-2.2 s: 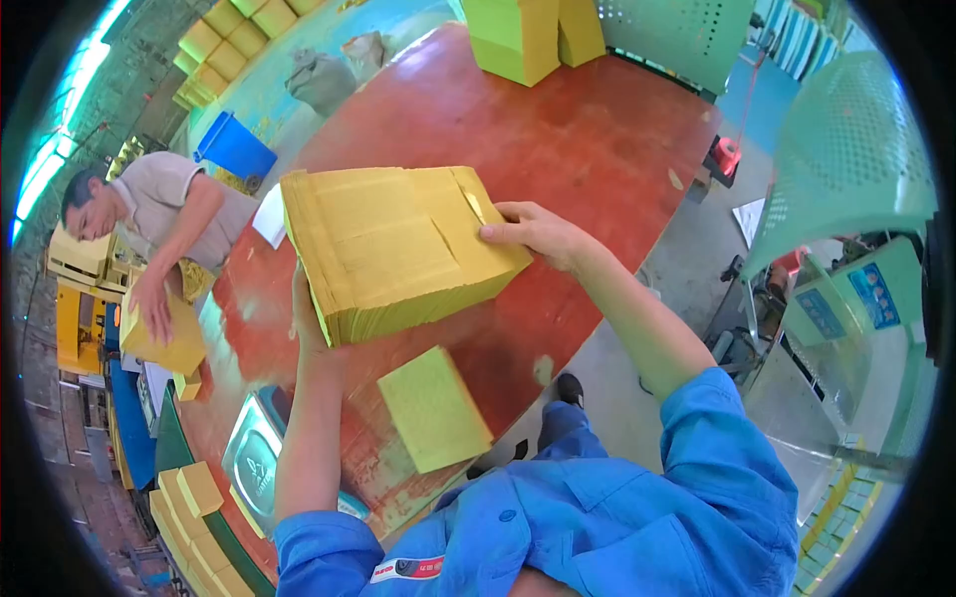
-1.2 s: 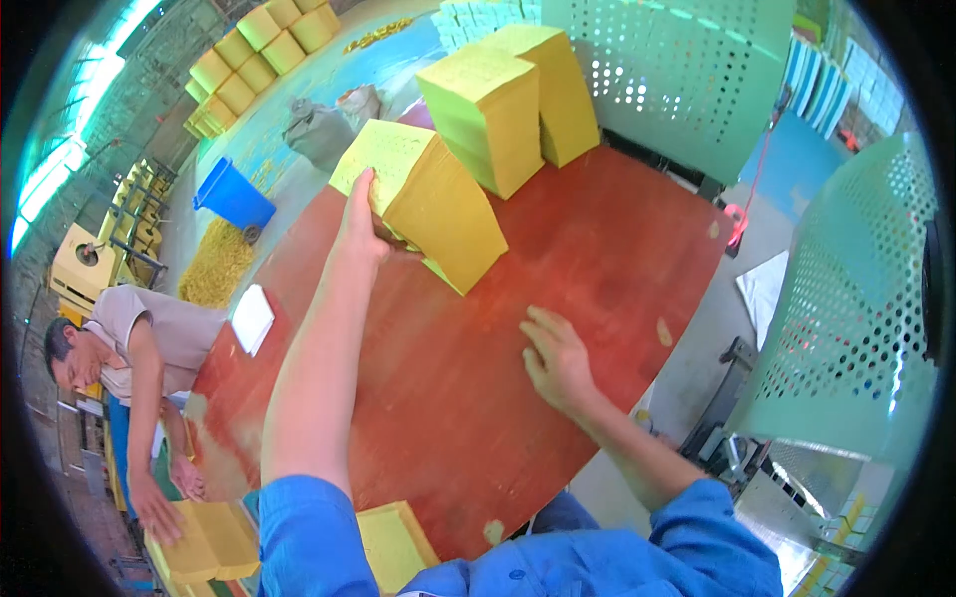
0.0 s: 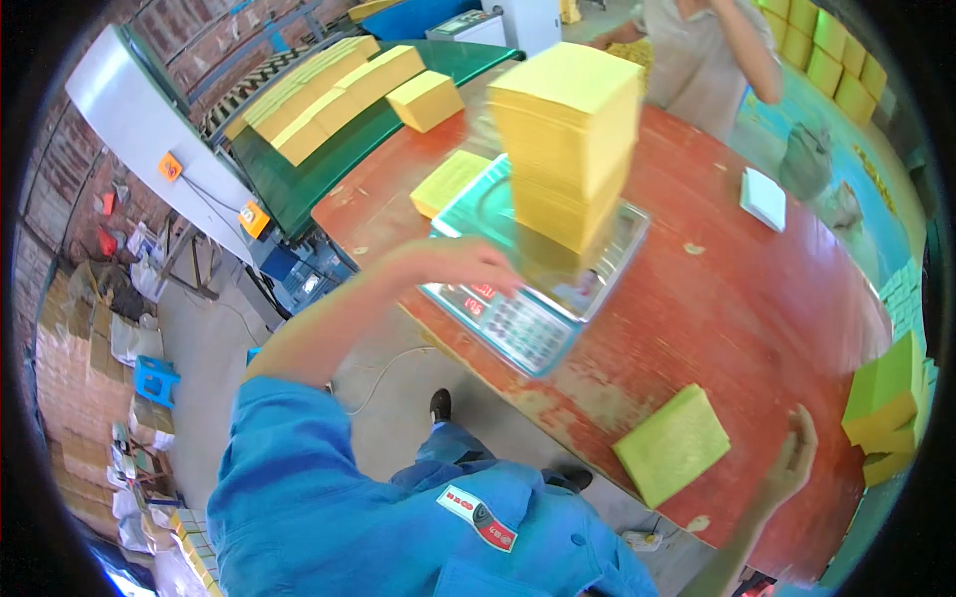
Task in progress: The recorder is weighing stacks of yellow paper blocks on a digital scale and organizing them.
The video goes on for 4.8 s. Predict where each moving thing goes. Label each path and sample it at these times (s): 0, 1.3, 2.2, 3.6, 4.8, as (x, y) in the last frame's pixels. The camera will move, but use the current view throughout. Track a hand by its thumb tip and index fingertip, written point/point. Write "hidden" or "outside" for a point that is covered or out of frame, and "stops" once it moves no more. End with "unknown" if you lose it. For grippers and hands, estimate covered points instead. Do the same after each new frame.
thick yellow paper stack: (426, 100) (421, 129) (393, 129) stops
left hand: (519, 287)/(509, 296) (436, 139)/(429, 104) (256, 234)/(253, 220) (261, 233)/(261, 222) (251, 232)/(256, 225)
right hand: (793, 433)/(798, 414) (401, 288)/(398, 274) (403, 275)/(399, 266) stops

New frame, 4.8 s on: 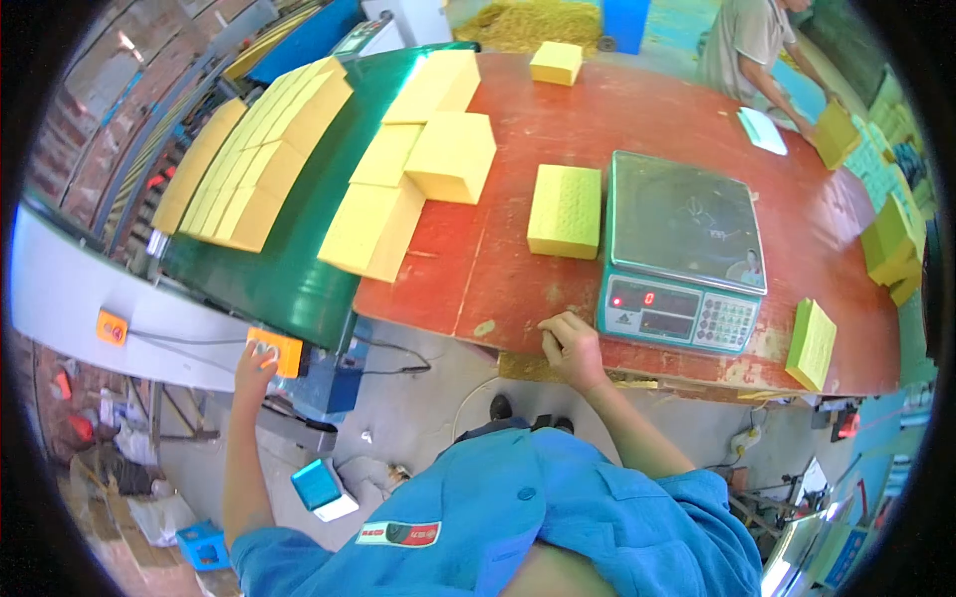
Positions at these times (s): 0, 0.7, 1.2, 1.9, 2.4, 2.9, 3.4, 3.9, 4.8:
thick yellow paper stack: (451, 155) (458, 159) (460, 296) (624, 216) (718, 196) (713, 202) (715, 220) stops
flat yellow paper block: (565, 210) (565, 210) (565, 210) (565, 210) (565, 210) (560, 211) (506, 289) (473, 340) (729, 150)
left hand: (273, 366)/(272, 354) (470, 136)/(471, 111) (472, 290)/(478, 244) (581, 236)/(612, 211) (676, 208)/(689, 211) (587, 198)/(553, 169) (482, 321)/(514, 269) (458, 354)/(463, 338) (713, 116)/(698, 128)
right hand: (550, 335)/(547, 329) (555, 331)/(551, 325) (493, 358)/(475, 350) (638, 320)/(673, 238) (738, 220)/(752, 168) (726, 236)/(727, 184) (547, 286)/(556, 238) (502, 368)/(523, 325) (757, 158)/(744, 177)

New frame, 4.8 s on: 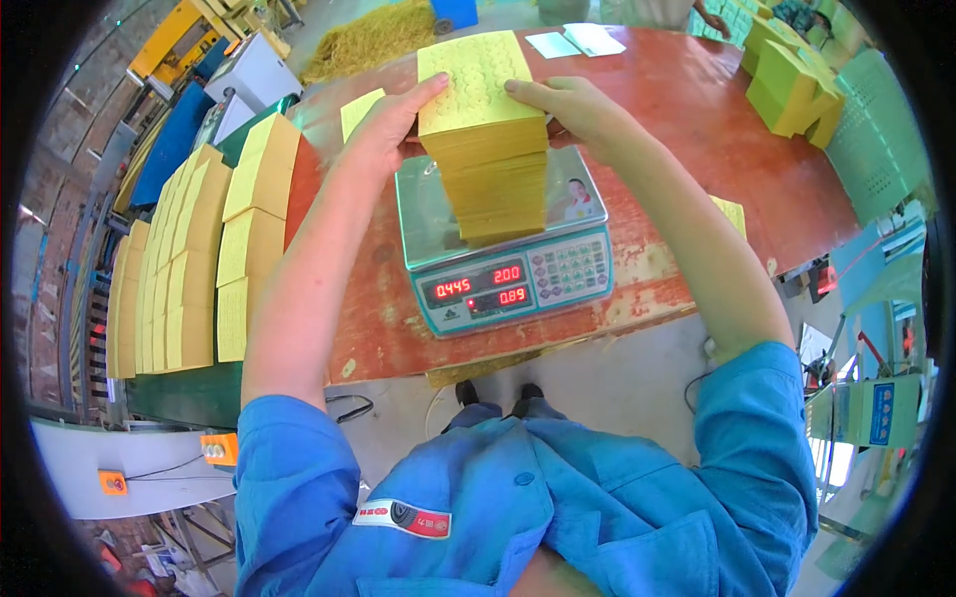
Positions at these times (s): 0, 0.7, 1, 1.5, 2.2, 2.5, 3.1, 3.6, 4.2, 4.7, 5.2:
small yellow paper block: (361, 113) (361, 113) (361, 113) (387, 128) (353, 318) (345, 335) (356, 358) (454, 55) (469, 50) (466, 50) hidden
left hand: (443, 75)/(451, 91) (449, 77)/(456, 121) (424, 78)/(438, 99) (406, 110)/(393, 98) (344, 359)/(350, 310) (330, 395)/(308, 390) (319, 372)/(332, 345) (406, 18)/(420, 33) (422, 17)/(439, 38) (391, 40)/(443, 56) (300, 175)/(331, 189)
right hand: (505, 88)/(518, 112) (531, 92)/(536, 119) (571, 101)/(570, 113) (546, 326)/(542, 309) (410, 374)/(400, 355) (342, 309)/(342, 284) (402, 390)/(412, 330) (487, 37)/(504, 62) (500, 36)/(516, 76) (515, 33)/(535, 68) (697, 214)/(674, 219)

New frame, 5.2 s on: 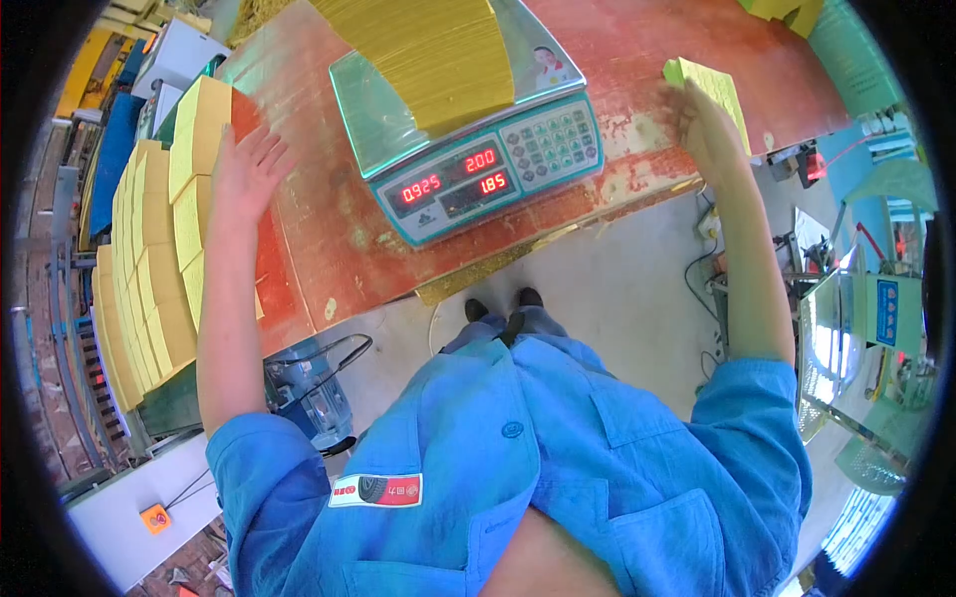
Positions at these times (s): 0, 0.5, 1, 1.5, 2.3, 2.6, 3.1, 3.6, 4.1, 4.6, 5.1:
thin yellow paper bundle: hidden hidden hidden outside (661, 104) (609, 39) (591, 46) stops
left hand: (228, 125)/(267, 130) (208, 91)/(238, 81) outside outside (653, 165)/(668, 135) (610, 150)/(620, 119) (247, 264)/(256, 243) (623, 53)/(620, 44) (610, 73)/(604, 61) (612, 73)/(608, 67) (629, 58)/(624, 55)
right hand: (686, 81)/(659, 88) (680, 108)/(651, 112) (656, 134)/(632, 134) (631, 155)/(608, 153) (688, 144)/(666, 109) (639, 52)/(621, 33) (628, 33)/(625, 8) (656, 37)/(653, 16) (757, 131)/(749, 114) (733, 114)/(723, 100) (709, 95)/(687, 90)

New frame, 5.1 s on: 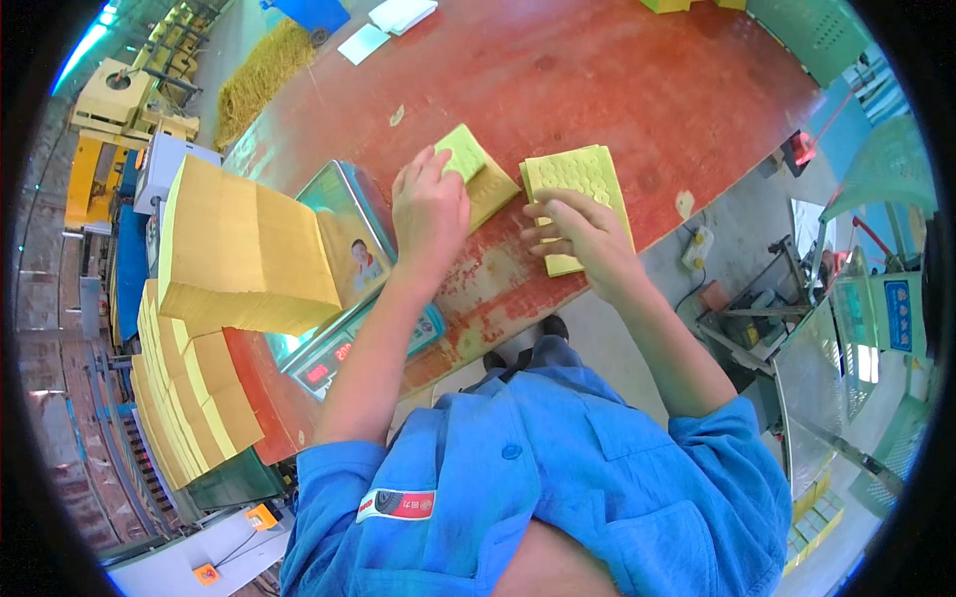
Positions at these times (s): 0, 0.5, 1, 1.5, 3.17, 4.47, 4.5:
thick yellow paper stack: (243, 251) (243, 251) (243, 251) (243, 251) (279, 291) (543, 86) (570, 79)
few yellow paper sheets: (457, 155) (444, 213) (121, 234) (169, 215) hidden hidden hidden
left hand: (458, 187)/(455, 184) (416, 270)/(421, 242) (98, 259)/(114, 260) (162, 231)/(168, 245) (152, 292)/(185, 215) (377, 104)/(418, 86) (413, 79)/(457, 67)
right hand: (551, 204)/(534, 198) (504, 253)/(482, 200) (136, 209)/(144, 185) (172, 203)/(181, 167) (270, 144)/(278, 159) (631, 68)/(629, 81) (654, 58)/(653, 71)

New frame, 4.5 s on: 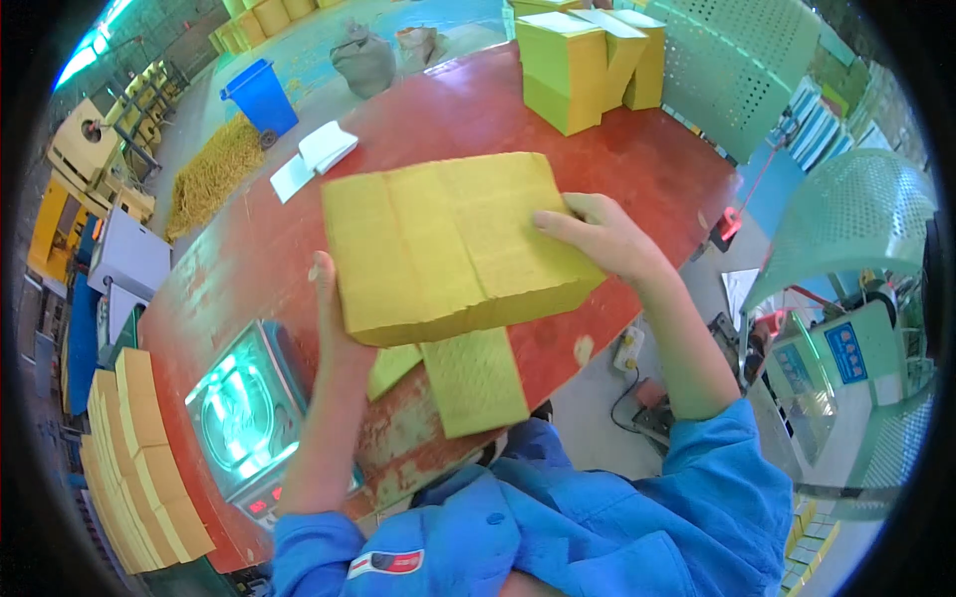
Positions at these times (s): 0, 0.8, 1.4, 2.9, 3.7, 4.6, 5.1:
thick yellow paper stack: (460, 248) (509, 208) (510, 194) (520, 143) (471, 125) (542, 76) (516, 83)
left hand: (315, 261)/(359, 238) (453, 212)/(453, 224) (470, 252)/(453, 232) (448, 109)/(441, 108) (416, 104)/(418, 119) (515, 33)/(520, 65) (223, 411)/(215, 405)
right hand: (537, 222)/(543, 227) (563, 207)/(551, 194) (575, 228)/(578, 180) (573, 158)/(557, 154) (528, 121)/(513, 140) (552, 158)/(547, 141) (553, 142)/(544, 137)

